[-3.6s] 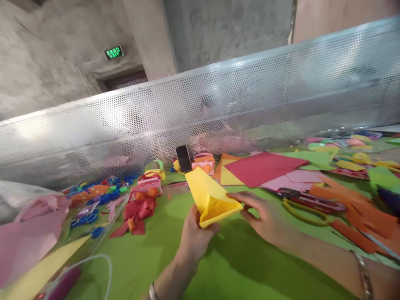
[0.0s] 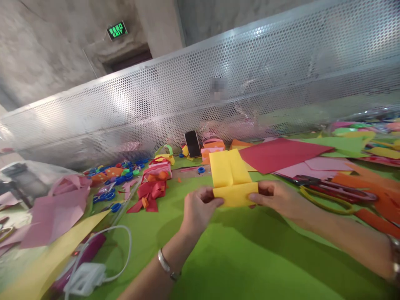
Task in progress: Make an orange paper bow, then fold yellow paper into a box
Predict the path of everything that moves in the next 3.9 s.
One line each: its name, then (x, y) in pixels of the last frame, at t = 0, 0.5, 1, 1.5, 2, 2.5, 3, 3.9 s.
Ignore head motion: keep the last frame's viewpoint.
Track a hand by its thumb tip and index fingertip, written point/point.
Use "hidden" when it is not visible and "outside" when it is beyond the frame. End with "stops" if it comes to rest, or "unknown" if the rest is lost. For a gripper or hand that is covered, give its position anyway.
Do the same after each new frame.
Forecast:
yellow folded paper: (231, 179) (232, 183) (238, 180) (249, 179) (246, 170) (248, 170) (245, 175) (230, 179)
left hand: (227, 201)/(221, 192) (229, 191)/(230, 201) (236, 211)/(232, 192) (228, 218)/(227, 179) (246, 208)/(244, 193) (229, 200)/(231, 211) (227, 210)/(233, 219) (234, 201)/(233, 193)

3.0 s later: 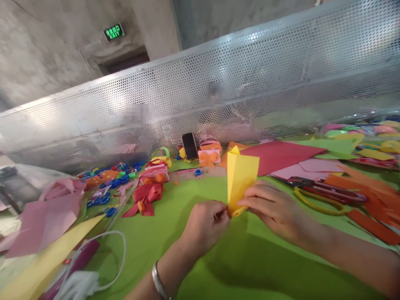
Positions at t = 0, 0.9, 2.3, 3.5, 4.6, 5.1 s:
yellow folded paper: (241, 178) (226, 182) (235, 206) (238, 213) (239, 219) (237, 209)
left hand: (223, 214)/(230, 222) (230, 204)/(229, 196) (249, 242)/(245, 226) (270, 270)/(241, 218) (271, 272)/(250, 221) (254, 244)/(250, 221)
right hand: (251, 202)/(239, 207) (242, 194)/(248, 204) (255, 224)/(241, 211) (250, 226)/(235, 204) (235, 212)/(221, 202) unknown

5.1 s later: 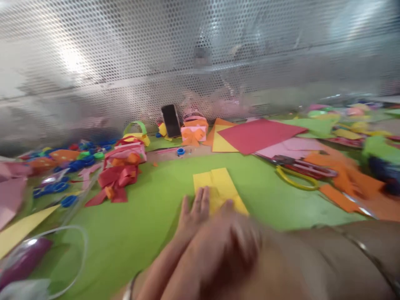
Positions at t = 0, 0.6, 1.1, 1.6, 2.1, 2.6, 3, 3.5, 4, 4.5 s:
yellow folded paper: (218, 192) (223, 212) (220, 200) (224, 196) stops
left hand: (234, 226)/(230, 203) (203, 221)/(230, 223) (210, 227)/(232, 231) (197, 222)/(216, 223) (217, 229)/(231, 225) (217, 230)/(235, 225) (221, 232)/(239, 225) (225, 235)/(241, 221) (224, 238)/(239, 224) (238, 251)/(246, 223)

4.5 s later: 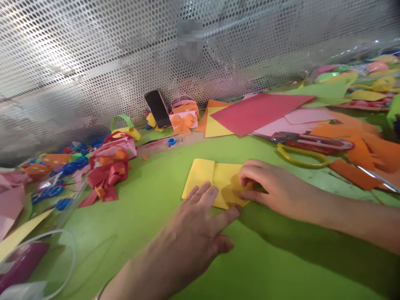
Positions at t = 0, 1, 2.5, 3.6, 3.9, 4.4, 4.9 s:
yellow folded paper: (217, 183) (223, 187) (232, 187) (228, 183) stops
left hand: (233, 243)/(241, 212) (215, 204)/(216, 212) (232, 218)/(235, 211) (231, 214)/(239, 212) (231, 215)/(240, 213) (228, 213)/(239, 214) (224, 215)/(240, 219)
right hand: (241, 190)/(246, 189) (266, 201)/(255, 206) (252, 209)/(256, 212) (242, 202)/(255, 206) (243, 197)/(250, 205) (245, 198)/(254, 201) (239, 200)/(250, 200)

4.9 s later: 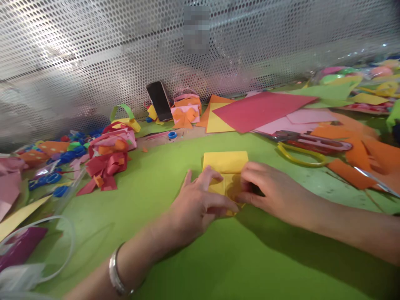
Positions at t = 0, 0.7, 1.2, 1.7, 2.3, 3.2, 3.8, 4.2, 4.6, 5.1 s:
yellow folded paper: (226, 178) (227, 178) (225, 184) (228, 187) (232, 187) (228, 185) (227, 183) (226, 186) (213, 174) (246, 163)
left hand: (221, 207)/(236, 212) (217, 208)/(236, 214) (194, 202)/(223, 192) (216, 208)/(215, 210) (226, 210)/(227, 205) (225, 228)/(220, 240) (223, 238)/(222, 240) (212, 181)/(206, 167) (181, 163)/(188, 155) (222, 199)/(200, 160)
right hand: (236, 194)/(247, 195) (244, 189)/(247, 196) (257, 220)/(236, 217) (262, 217)/(248, 227) (265, 225)/(239, 228) (251, 230)/(238, 230) (243, 230)/(228, 226) (250, 256)/(226, 233) (247, 210)/(227, 181) (244, 173)/(230, 167)

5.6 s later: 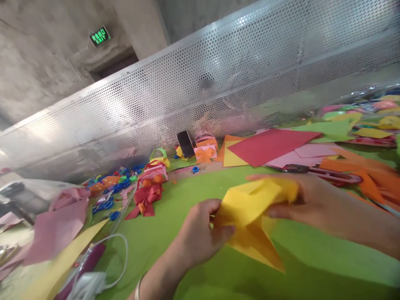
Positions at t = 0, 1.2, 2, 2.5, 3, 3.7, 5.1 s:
yellow folded paper: (254, 215) (249, 211) (249, 232) (237, 219) (238, 215) (236, 212) (248, 232)
left hand: (232, 230)/(240, 217) (241, 230)/(248, 214) (217, 202)/(213, 188) unknown

